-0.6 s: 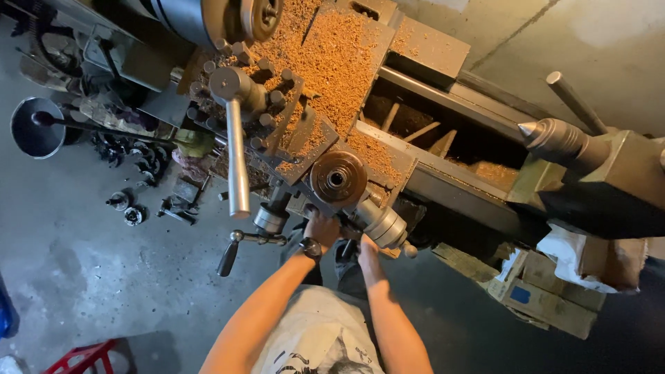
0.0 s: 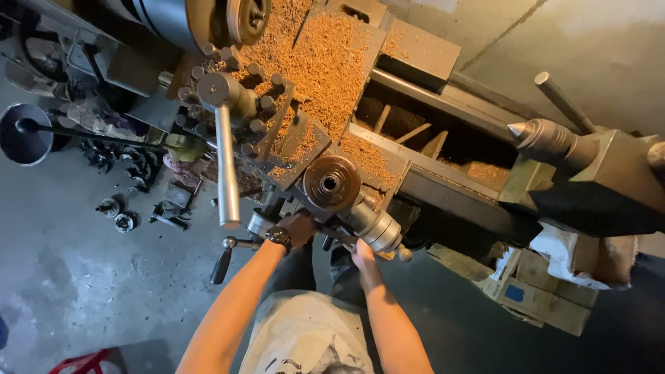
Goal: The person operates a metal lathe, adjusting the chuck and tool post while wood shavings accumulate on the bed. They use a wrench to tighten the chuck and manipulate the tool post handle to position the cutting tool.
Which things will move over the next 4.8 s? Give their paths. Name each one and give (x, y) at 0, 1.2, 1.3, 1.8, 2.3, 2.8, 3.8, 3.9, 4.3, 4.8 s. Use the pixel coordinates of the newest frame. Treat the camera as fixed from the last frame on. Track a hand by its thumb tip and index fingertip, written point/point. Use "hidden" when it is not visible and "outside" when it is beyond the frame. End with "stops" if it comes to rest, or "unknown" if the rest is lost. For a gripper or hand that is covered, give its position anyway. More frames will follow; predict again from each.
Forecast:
left hand: (318, 232)/(317, 226) (322, 232)/(319, 225) (328, 232)/(324, 224) (338, 251)/(338, 236) (268, 246)/(244, 236) (287, 240)/(266, 230) (317, 220)/(305, 217) (329, 226)/(304, 219) (316, 223)/(309, 219) (327, 226)/(300, 217)
right hand: (356, 227)/(349, 225) (363, 227)/(354, 224) (364, 227)/(357, 227) (356, 226)/(350, 224) (355, 233)/(355, 227) (340, 236)/(347, 223) (338, 234)/(346, 217) (330, 235)/(337, 230) (346, 239)/(353, 232) (328, 236)/(334, 239)

